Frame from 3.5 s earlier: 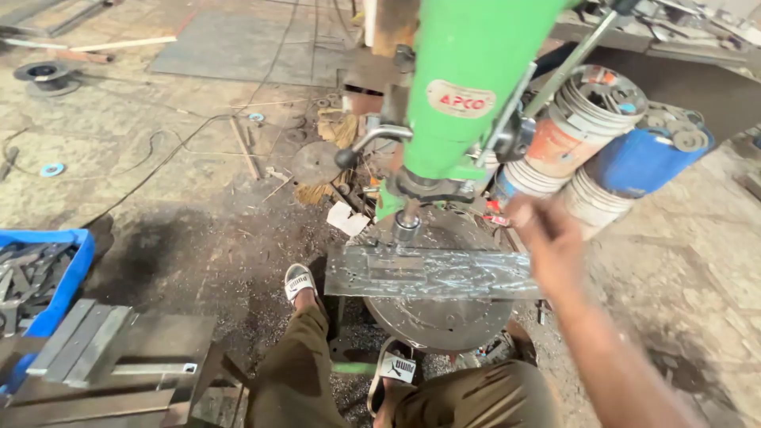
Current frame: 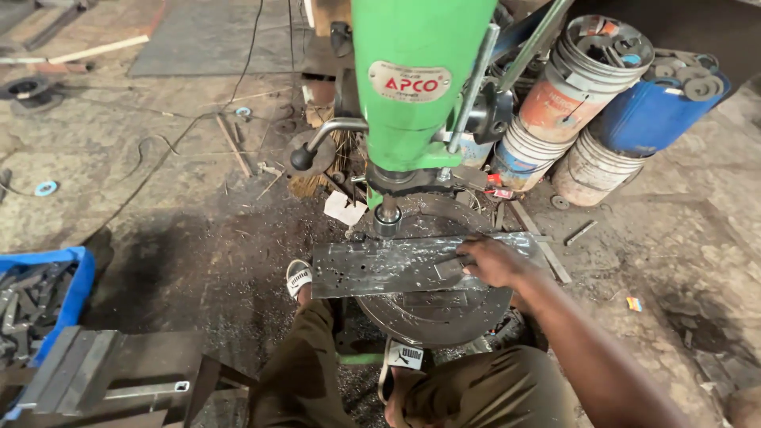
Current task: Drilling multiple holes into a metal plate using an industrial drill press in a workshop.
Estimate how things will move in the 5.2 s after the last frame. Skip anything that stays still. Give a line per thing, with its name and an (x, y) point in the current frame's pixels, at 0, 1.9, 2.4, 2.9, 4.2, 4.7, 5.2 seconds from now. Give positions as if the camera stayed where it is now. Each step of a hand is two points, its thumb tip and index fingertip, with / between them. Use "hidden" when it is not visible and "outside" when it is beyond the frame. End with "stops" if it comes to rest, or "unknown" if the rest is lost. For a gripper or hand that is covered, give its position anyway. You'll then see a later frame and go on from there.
flat metal strip with drilled holes: (453, 266) (405, 254) (435, 240) (417, 391) outside outside outside
right hand: (468, 269)/(458, 251) (420, 258)/(423, 252) (450, 248)/(454, 243) (441, 378)/(432, 388) outside outside (445, 340)/(446, 324)

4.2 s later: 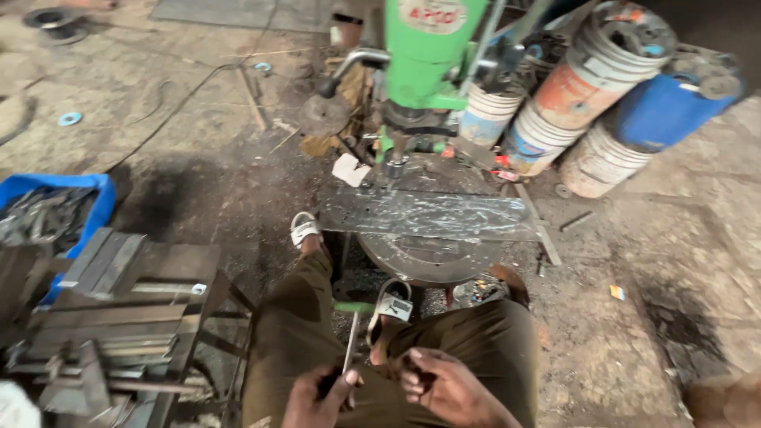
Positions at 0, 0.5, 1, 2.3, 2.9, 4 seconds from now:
flat metal strip with drilled holes: (351, 351) (360, 368) (355, 376) (352, 377) (356, 371) (244, 326)
left hand: (351, 376)/(350, 370) (337, 377)/(375, 383) (336, 388)/(351, 407) (340, 387)/(363, 385) (346, 387)/(353, 400) (254, 342)/(234, 339)
right hand: (416, 357)/(410, 368) (425, 362)/(414, 363) (445, 281)/(447, 270) (460, 266)/(455, 254) (428, 272)/(437, 254) (409, 340)/(401, 332)

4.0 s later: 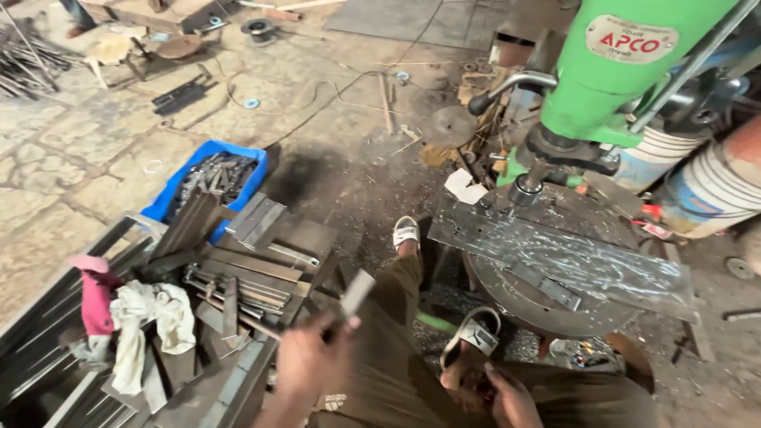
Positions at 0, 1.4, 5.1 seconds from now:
flat metal strip with drilled holes: (348, 304) (295, 229) hidden
left hand: (354, 322)/(337, 313) (296, 241)/(281, 237) (303, 219)/(303, 220)
right hand: (492, 374)/(484, 364) (471, 370)/(461, 372) unknown

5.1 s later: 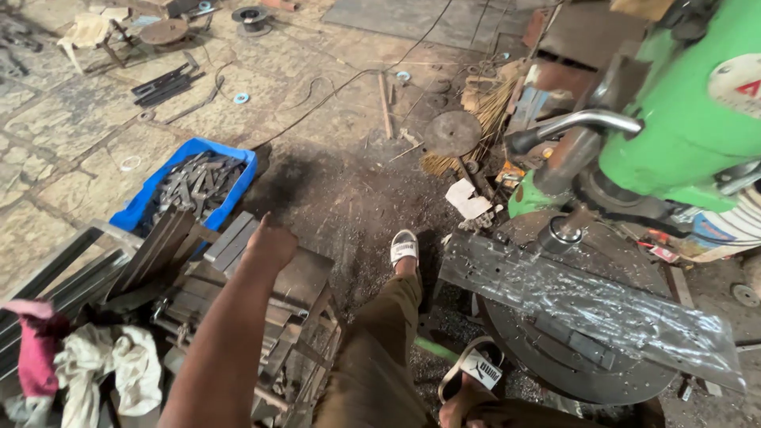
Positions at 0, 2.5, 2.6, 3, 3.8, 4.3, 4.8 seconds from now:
left hand: (288, 244)/(288, 243) (128, 409)/(119, 416) (127, 395)/(82, 379) (121, 366)/(45, 329) (102, 370)/(64, 331) (177, 396)/(154, 393) (173, 402)/(152, 404)

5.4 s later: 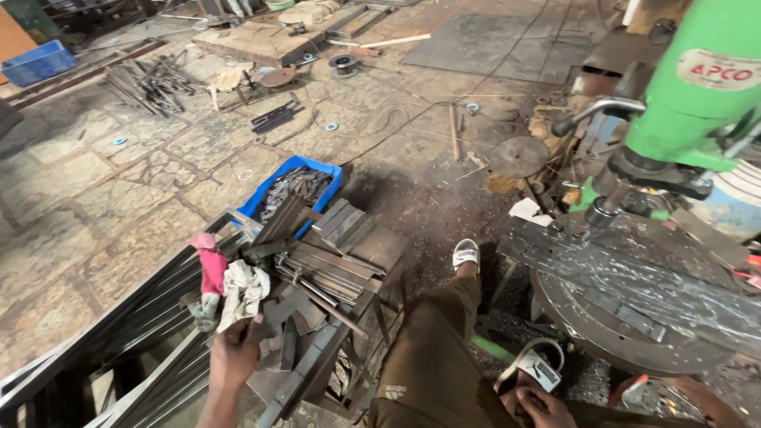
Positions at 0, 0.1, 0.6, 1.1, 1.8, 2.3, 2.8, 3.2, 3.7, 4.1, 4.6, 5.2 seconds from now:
plain flat metal strip: (277, 314) (294, 321) (478, 397) outside outside (526, 425) (478, 402) (495, 400) (491, 406) (501, 415) (525, 412) (558, 423)
left hand: (261, 319)/(263, 328) (271, 323)/(282, 333) (455, 393)/(459, 409) (484, 417)/(487, 414) outside (519, 427)/(528, 422) (449, 365)/(465, 361) (456, 373)/(474, 380) (467, 383)/(469, 380) (486, 400)/(488, 395) (511, 427)/outside outside/(522, 395)
right hand: (521, 392)/(517, 387) (517, 390)/(510, 392) (524, 423)/(512, 397) outside outside outside outside outside outside/(541, 415) (549, 426)/outside (604, 427)/(600, 414) (575, 417)/(536, 418)

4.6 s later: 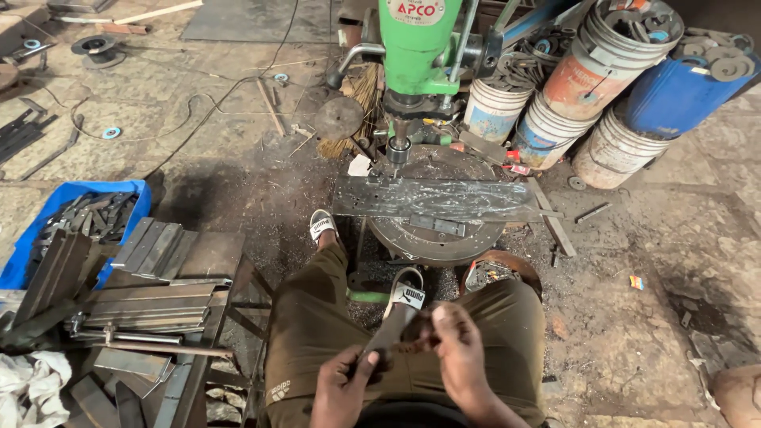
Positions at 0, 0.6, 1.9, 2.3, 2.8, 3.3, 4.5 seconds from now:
plain flat metal strip: (384, 338) (408, 333) (455, 279) (455, 257) (461, 263) (470, 264) (495, 259)
left hand: (375, 355)/(380, 356) (385, 366)/(372, 326) (325, 350)/(329, 346) (356, 364)/(357, 356) (359, 375)/(362, 364) (359, 374)/(361, 368) (365, 372)/(365, 367)
right hand: (440, 320)/(435, 311) (418, 322)/(392, 338) (447, 285)/(450, 264) (450, 263)/(452, 245) (456, 267)/(464, 262) (472, 262)/(467, 249) (495, 254)/(497, 245)

